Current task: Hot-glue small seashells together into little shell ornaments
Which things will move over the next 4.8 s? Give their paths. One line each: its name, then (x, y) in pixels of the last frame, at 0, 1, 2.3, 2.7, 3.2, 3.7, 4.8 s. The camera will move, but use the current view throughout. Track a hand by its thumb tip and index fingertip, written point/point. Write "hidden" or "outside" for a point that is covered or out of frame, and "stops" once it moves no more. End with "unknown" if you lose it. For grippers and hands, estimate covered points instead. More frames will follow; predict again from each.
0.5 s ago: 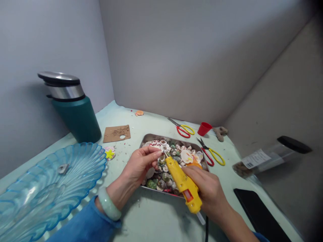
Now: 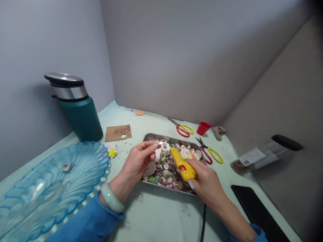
yellow hot glue gun: (183, 165) (171, 173) stops
small white seashell: (158, 145) (151, 140) (156, 148) (160, 148) (162, 151) (164, 151) (164, 153)
left hand: (159, 145)/(157, 145) (149, 140)/(149, 142) (158, 146)/(156, 147) (161, 149)/(159, 150) (163, 150)/(161, 151) (164, 152)/(163, 151) (165, 153)/(163, 154)
right hand: (190, 172)/(183, 162) (160, 143)/(162, 140) (168, 151)/(168, 147) (169, 150)/(170, 149) (171, 149)/(172, 148) stops

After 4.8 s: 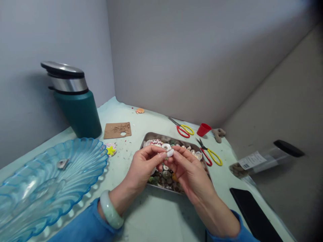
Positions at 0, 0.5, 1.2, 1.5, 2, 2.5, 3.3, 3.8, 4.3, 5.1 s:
small white seashell: (167, 153) (167, 154) (168, 156) (167, 155) (167, 153) (167, 153) (167, 154) (167, 155) (169, 157) (171, 164)
small white oval seashell: (170, 153) (170, 154) (170, 153) (169, 154) (168, 151) (168, 151) (168, 152) (169, 154) (171, 157) (173, 164)
left hand: (168, 154)/(166, 154) (169, 153)/(167, 154) (167, 157)/(169, 158) (166, 158)/(168, 154) (165, 156)/(165, 147) (167, 157)/(164, 146) (168, 154)/(170, 148) (169, 156)/(173, 149) (172, 159)/(173, 153) (171, 165)/(177, 159)
right hand: (176, 151)/(175, 148) (175, 151)/(175, 149) (174, 155)/(171, 151) (174, 156)/(172, 155) (175, 159)/(172, 155) (174, 159)/(171, 157) (174, 159)/(172, 148) (172, 160)/(168, 149) (174, 164)/(167, 151) (178, 171)/(168, 157)

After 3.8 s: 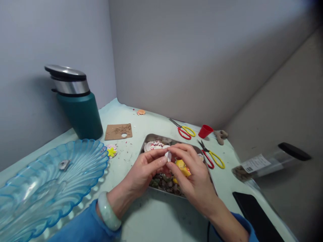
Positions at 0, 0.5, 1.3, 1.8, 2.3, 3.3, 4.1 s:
small white seashell: (167, 157) (169, 159) (171, 166) (170, 164) (169, 161) stops
small white oval seashell: (169, 157) (171, 159) (173, 166) (172, 164) (171, 160) (171, 159) (170, 157)
left hand: (169, 158)/(173, 151) (172, 162)/(174, 156) (171, 168)/(177, 162) (171, 165)/(177, 161) (169, 162)/(172, 157) (168, 158)/(174, 157) (173, 160)/(172, 156)
right hand: (172, 163)/(168, 151) (175, 167)/(167, 154) (178, 174)/(168, 160) (175, 171)/(169, 158) (175, 167)/(170, 155) (177, 164)/(174, 161) (180, 159)/(176, 160)

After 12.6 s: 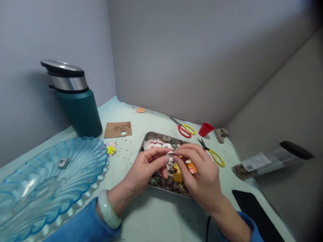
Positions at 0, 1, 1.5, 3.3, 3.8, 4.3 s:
small white seashell: (170, 155) (170, 157) (169, 154) (160, 150) (160, 152) (161, 152)
small white oval seashell: (171, 153) (171, 155) (170, 152) (160, 149) stops
left hand: (170, 157)/(173, 152) (171, 159)/(174, 155) (167, 157)/(172, 150) (162, 152)/(165, 145) (164, 151)/(166, 145) (167, 154)/(167, 145)

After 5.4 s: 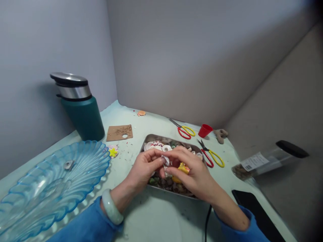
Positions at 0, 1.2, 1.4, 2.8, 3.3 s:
right hand: (170, 167)/(163, 155) (171, 164)/(167, 158) (171, 165)/(167, 158) (172, 160)/(169, 159) (170, 161)/(170, 159)

